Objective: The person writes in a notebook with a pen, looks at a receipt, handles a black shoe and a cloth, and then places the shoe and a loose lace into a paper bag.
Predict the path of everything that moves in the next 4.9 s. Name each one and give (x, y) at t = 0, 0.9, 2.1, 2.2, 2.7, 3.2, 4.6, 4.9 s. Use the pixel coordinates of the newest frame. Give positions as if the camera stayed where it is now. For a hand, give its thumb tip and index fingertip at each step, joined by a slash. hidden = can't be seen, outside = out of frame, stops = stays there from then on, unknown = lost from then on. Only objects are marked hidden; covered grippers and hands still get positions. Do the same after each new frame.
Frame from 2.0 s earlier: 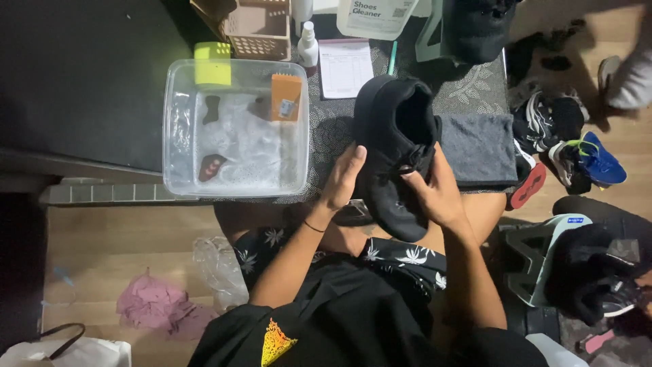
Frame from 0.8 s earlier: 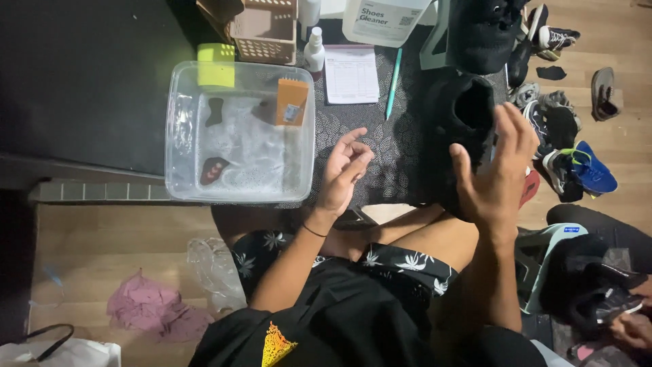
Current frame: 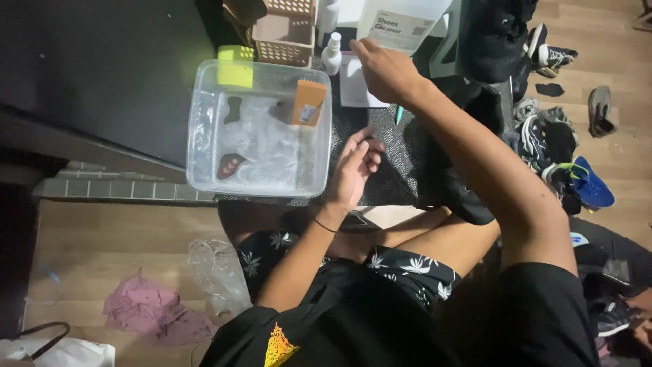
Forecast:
receipt pad with green cover: (357, 84) (377, 100) (420, 155) stops
left hand: (364, 146)/(373, 130) (370, 148)/(381, 132) (411, 173)/(414, 169) (412, 174)/(414, 166) (400, 181)/(409, 173) (409, 172)/(410, 172) (403, 167)/(407, 172) (400, 163)/(408, 168)
right hand: (367, 65)/(355, 42) (389, 81)/(382, 70) (431, 177)/(422, 111) (428, 192)/(422, 123) (448, 146)/(447, 111) (444, 174)/(449, 87) (452, 107)/(524, 37) (467, 105)/(485, 47)

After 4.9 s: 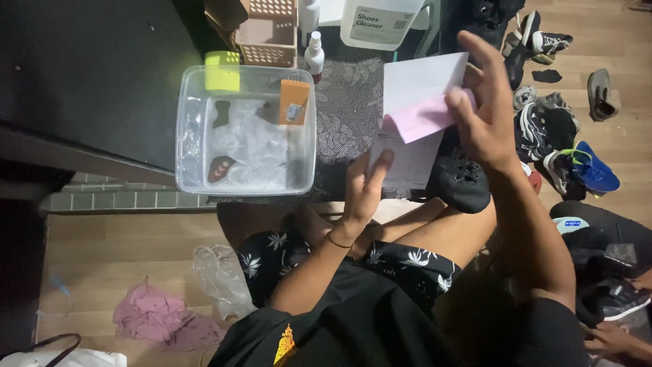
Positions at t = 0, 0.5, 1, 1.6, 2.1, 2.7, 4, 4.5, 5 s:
receipt pad with green cover: (407, 151) (391, 144) (384, 139) (394, 148) (390, 144) (391, 144) (402, 169) (393, 168) (396, 177)
left hand: (389, 158)/(398, 163) (371, 148)/(377, 137) (350, 190)/(366, 128) (387, 155)/(382, 128) (369, 141)/(352, 103) (354, 139)/(355, 104) (387, 156)/(391, 154) (385, 152)/(391, 140) (389, 150)/(394, 152)
right hand: (447, 96)/(461, 38) (418, 135)/(472, 76) (400, 153)/(401, 157) (414, 150)/(416, 147) (405, 161)/(414, 153) (410, 168)/(416, 156) (447, 108)/(445, 95) (411, 165)/(410, 129) (431, 139)/(424, 134)

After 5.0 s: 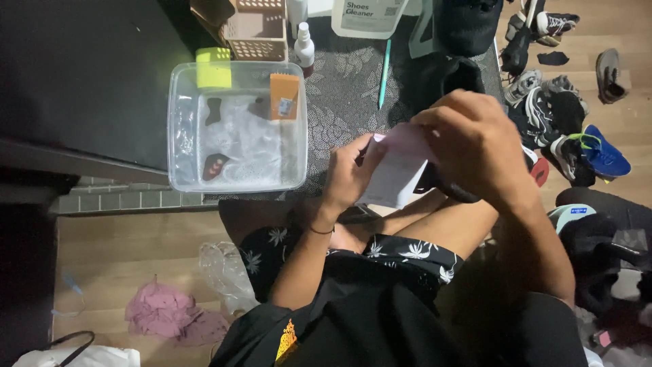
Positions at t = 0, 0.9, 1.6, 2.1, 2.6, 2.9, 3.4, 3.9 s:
receipt pad with green cover: (393, 171) (392, 175) (392, 150) (387, 132) (388, 135) (389, 124) (388, 113) (390, 116)
left hand: (385, 144)/(391, 145) (379, 148)/(384, 155) (369, 138)/(376, 139) (357, 125)/(373, 135) (351, 128)/(368, 125) (358, 135)/(365, 160) (361, 137)/(374, 154) (351, 132)/(377, 137)
right hand: (428, 131)/(420, 126) (438, 103)/(440, 105) (402, 149)/(401, 144) (396, 147)/(393, 151) (410, 143)/(407, 138) (382, 154)/(382, 140) (368, 136)/(368, 130) (367, 124)/(368, 124)

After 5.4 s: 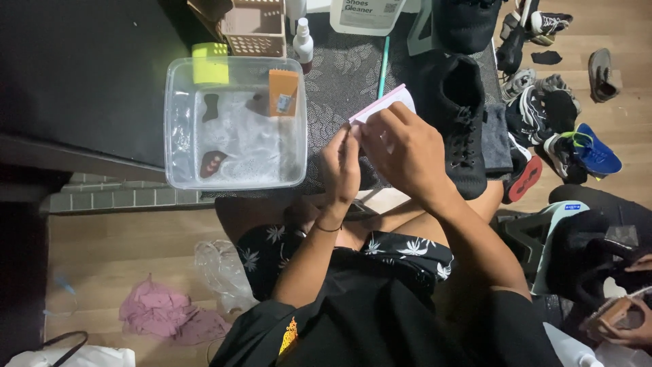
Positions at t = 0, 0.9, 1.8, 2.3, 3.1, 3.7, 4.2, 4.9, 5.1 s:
receipt pad with green cover: (385, 117) (377, 146) (385, 146) (380, 141) (365, 211) (378, 183) (382, 172) (378, 178) (373, 177)
white and pink receipt slip: hidden (401, 133) (452, 125) (492, 103) (367, 132) (372, 130) stops
left hand: (357, 130)/(371, 146) (347, 125)/(361, 152) (343, 135)/(360, 141) (338, 132)/(357, 133) (336, 183)/(347, 206) (348, 155)/(362, 173) (367, 166)/(365, 159) (361, 171)/(366, 150) (354, 168)/(359, 148)
right hand: (365, 132)/(369, 133) (406, 115)/(402, 116) (478, 93)/(479, 95) (529, 79)/(529, 86) (353, 131)/(355, 131) (402, 161)/(393, 156) (411, 158)/(421, 120) (433, 150)/(453, 101) (428, 144)/(480, 100)

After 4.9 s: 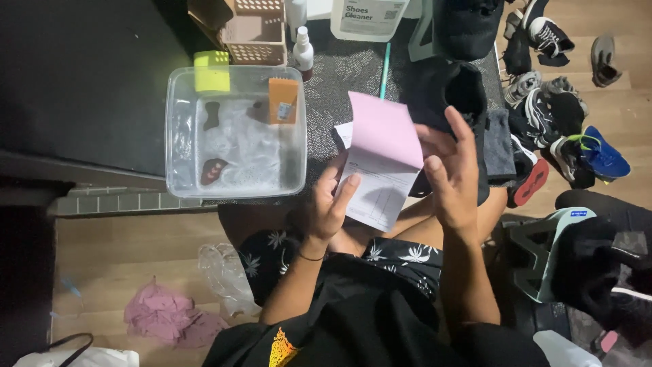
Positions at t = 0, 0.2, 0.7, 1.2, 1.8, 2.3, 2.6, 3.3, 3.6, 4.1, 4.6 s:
receipt pad with green cover: (376, 186) (371, 184) (376, 184) (383, 180) (387, 184) (397, 187) (401, 182) (412, 192) (412, 189) (410, 202) (395, 94)
left hand: (358, 179)/(364, 158) (352, 175)/(358, 154) (360, 173)/(364, 151) (355, 174)/(363, 153) (362, 169)/(367, 158) (363, 168)/(377, 165) (364, 170)/(375, 166) (378, 183)/(382, 186) (375, 178)/(380, 179) (376, 184)/(386, 180) (359, 168)/(364, 163)
right hand: (431, 159)/(452, 108) (426, 152)/(478, 108) (473, 178)/(490, 105) (399, 169)/(425, 127) (390, 183)/(391, 165) (419, 174)/(404, 166) (435, 179)/(418, 169) (450, 177)/(435, 166) (449, 182)/(436, 171) (418, 189)/(406, 166) (431, 89)/(430, 67)

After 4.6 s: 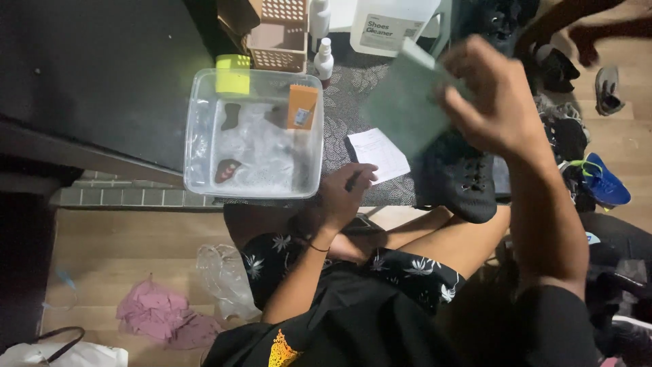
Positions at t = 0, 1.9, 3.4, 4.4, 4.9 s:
receipt pad with green cover: (407, 102) (285, 13) stops
white and pink receipt slip: (379, 155) (379, 155) (384, 160) (398, 155) (406, 145)
left hand: (369, 173)/(373, 169) (372, 181)/(374, 163) (367, 152)/(369, 148) (364, 142)/(370, 149) (375, 163)/(370, 136)

